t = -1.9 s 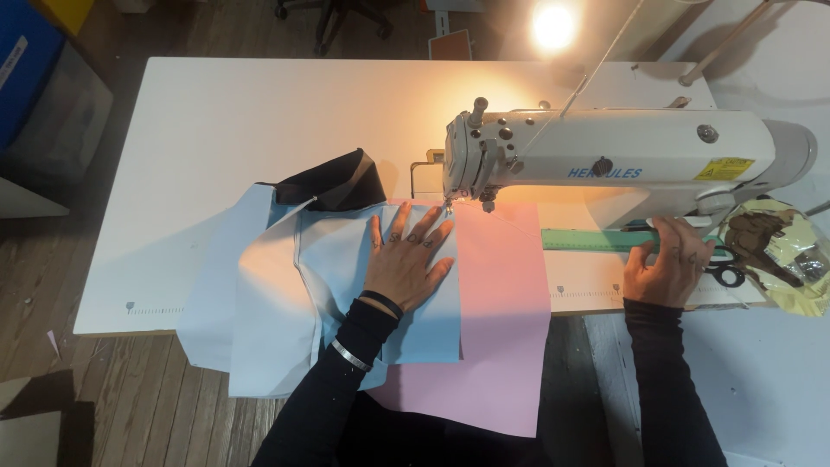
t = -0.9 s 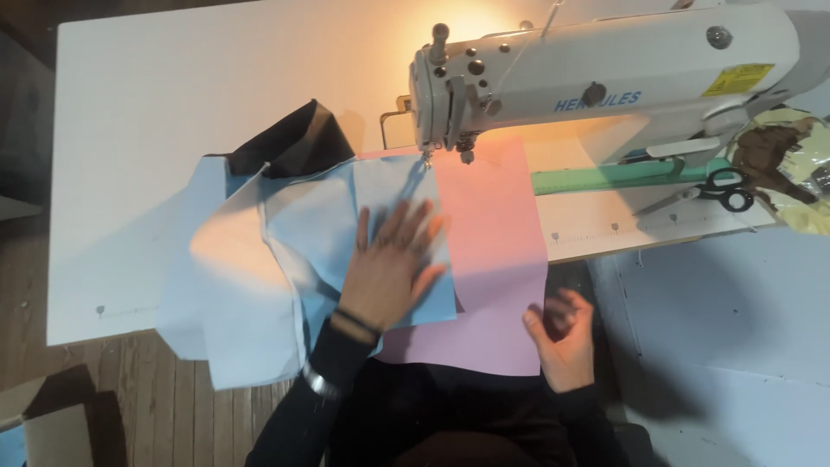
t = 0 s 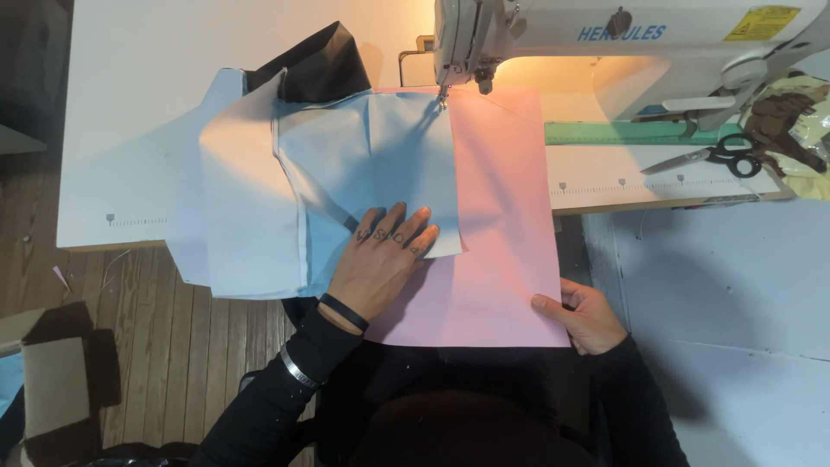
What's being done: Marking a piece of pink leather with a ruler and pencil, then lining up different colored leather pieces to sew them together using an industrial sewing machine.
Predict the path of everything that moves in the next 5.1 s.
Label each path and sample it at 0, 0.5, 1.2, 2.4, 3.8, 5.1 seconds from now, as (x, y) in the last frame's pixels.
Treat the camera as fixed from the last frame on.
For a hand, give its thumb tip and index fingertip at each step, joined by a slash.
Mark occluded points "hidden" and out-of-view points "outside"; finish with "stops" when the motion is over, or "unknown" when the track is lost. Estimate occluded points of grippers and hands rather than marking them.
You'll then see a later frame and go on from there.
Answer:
light blue leather piece with black panel: (316, 179) (274, 186) (274, 186) (253, 158) (256, 165) (250, 158)
pink leather sheet: (486, 227) (471, 220) (418, 226) (408, 212) (409, 209) (422, 196)
left hand: (410, 254)/(429, 229) (409, 381)/(393, 370) (402, 322)/(397, 303) (403, 308)/(402, 292) (402, 307)/(399, 289) (367, 338)/(379, 346)
right hand: (539, 298)/(531, 282) (507, 235)/(520, 204) (416, 200)/(407, 171) (393, 219)/(400, 162) (399, 216)/(405, 163) (400, 201)/(403, 156)

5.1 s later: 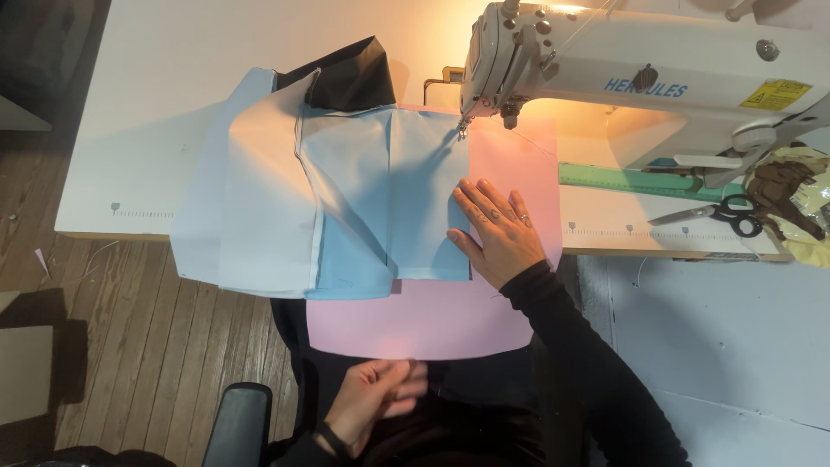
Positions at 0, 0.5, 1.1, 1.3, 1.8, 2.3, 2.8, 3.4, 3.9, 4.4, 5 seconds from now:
light blue leather piece with black panel: (327, 184) (330, 178) (330, 168) (334, 163) (330, 166) (328, 165) (333, 167) (330, 171) (330, 170) (332, 153) (332, 151)
pink leather sheet: (482, 233) (502, 227) (503, 224) (508, 222) (503, 221) (501, 219) (509, 221) (507, 220) (508, 217) (509, 204) (507, 197)
left hand: (403, 368)/(414, 378) (438, 109)/(450, 97) (471, 116)/(469, 108) (473, 105)/(471, 105) (478, 106)/(467, 111) (469, 105)/(470, 111) (470, 102)/(471, 101) (470, 100)/(467, 100) (469, 99)/(464, 97) (474, 105)/(466, 103) (479, 106)/(460, 98)
right hand: (451, 235)/(457, 192) (466, 232)/(473, 188) (469, 232)/(478, 189) (470, 232)/(480, 188) (471, 230)/(480, 185) (469, 230)/(478, 185) (470, 229)/(478, 184) (469, 226)/(477, 181) (469, 227)/(476, 182) (463, 245)/(473, 192) (445, 261)/(476, 192)

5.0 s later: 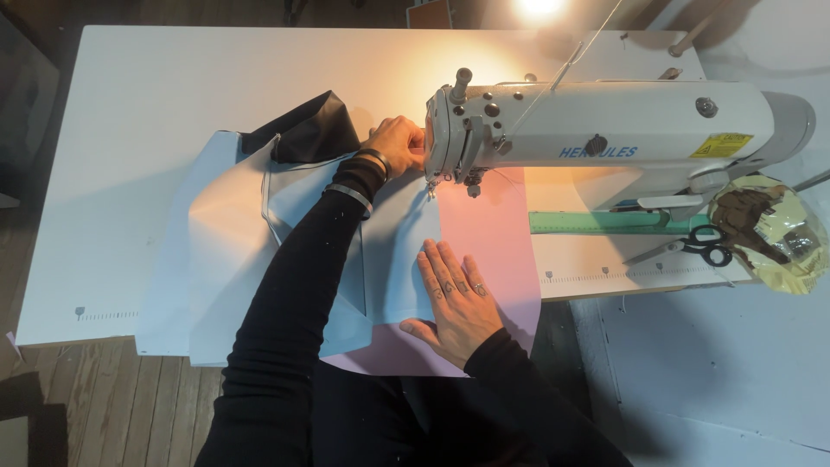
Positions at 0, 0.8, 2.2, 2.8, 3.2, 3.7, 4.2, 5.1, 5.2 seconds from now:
light blue leather piece with black panel: (283, 223) (280, 220) (302, 192) (301, 193) (300, 200) (304, 193) (302, 191) stops
pink leather sheet: (462, 254) (462, 248) (466, 245) (449, 232) (448, 236) (450, 233) (449, 228) stops
left hand: (429, 165)/(409, 159) (429, 160)/(415, 149) (428, 145)/(426, 105) (411, 290)/(415, 247) (401, 278)/(413, 251) (405, 280)/(415, 252) (427, 350)/(416, 255) (443, 323)/(417, 256) (443, 320)/(415, 256)
right hand: (402, 327)/(427, 255) (399, 320)/(425, 248) (414, 343)/(439, 276) (459, 270)/(453, 242) (465, 272)/(456, 243) (463, 272)/(456, 243) (434, 323)/(434, 256) (430, 132)/(431, 129) (418, 129)/(420, 127)

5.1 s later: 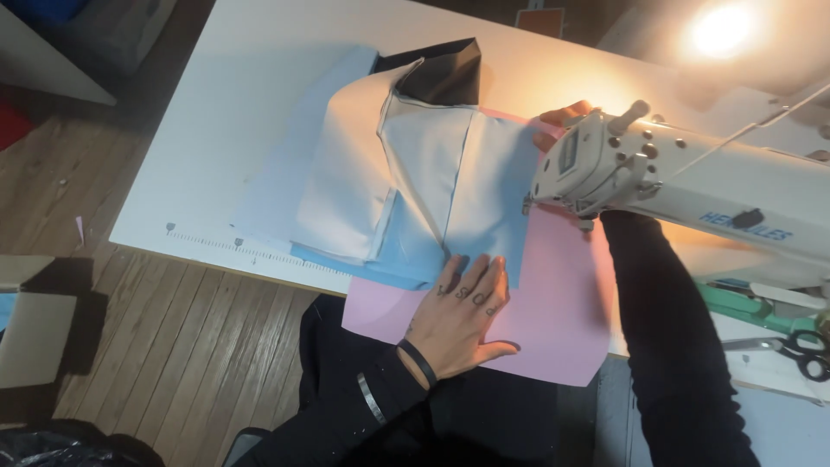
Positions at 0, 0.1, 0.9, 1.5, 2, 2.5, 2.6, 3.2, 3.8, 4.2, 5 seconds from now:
light blue leather piece with black panel: (396, 175) (392, 171) (397, 169) (399, 149) (404, 130) (418, 119) (420, 115) (423, 113) (409, 112) (413, 114) (412, 123)
pink leather sheet: (539, 253) (538, 249) (535, 247) (534, 236) (531, 229) (533, 245) (533, 245) (532, 252) (527, 239) (542, 229) (546, 225)
left hand: (513, 354)/(501, 276) (514, 351)/(498, 276) (511, 338)/(502, 267) (506, 306)/(498, 247) (512, 278)/(502, 223) (519, 263)/(512, 207) (518, 261)/(511, 206) (524, 255)/(520, 200) (500, 257)/(502, 201) (503, 254)/(509, 195) (509, 268)/(511, 209)
right hand: (532, 142)/(533, 139) (522, 137)/(523, 135) (523, 125)/(532, 126) (525, 111)/(535, 110) (524, 98)/(532, 94) (533, 89)/(541, 87) (534, 88)/(541, 86) (540, 81)/(549, 78) (677, 271)/(696, 259) (712, 302)/(705, 289) (715, 296)/(713, 276)

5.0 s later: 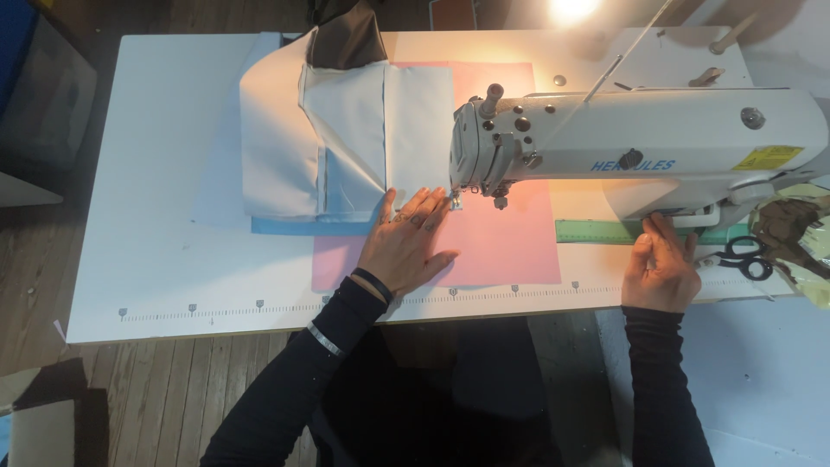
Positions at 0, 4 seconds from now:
light blue leather piece with black panel: (332, 136) (199, 174)
pink leather sheet: (480, 205) (347, 218)
left hand: (455, 253)/(445, 197) (304, 307)/(299, 244)
right hand: (649, 238)/(646, 221) outside

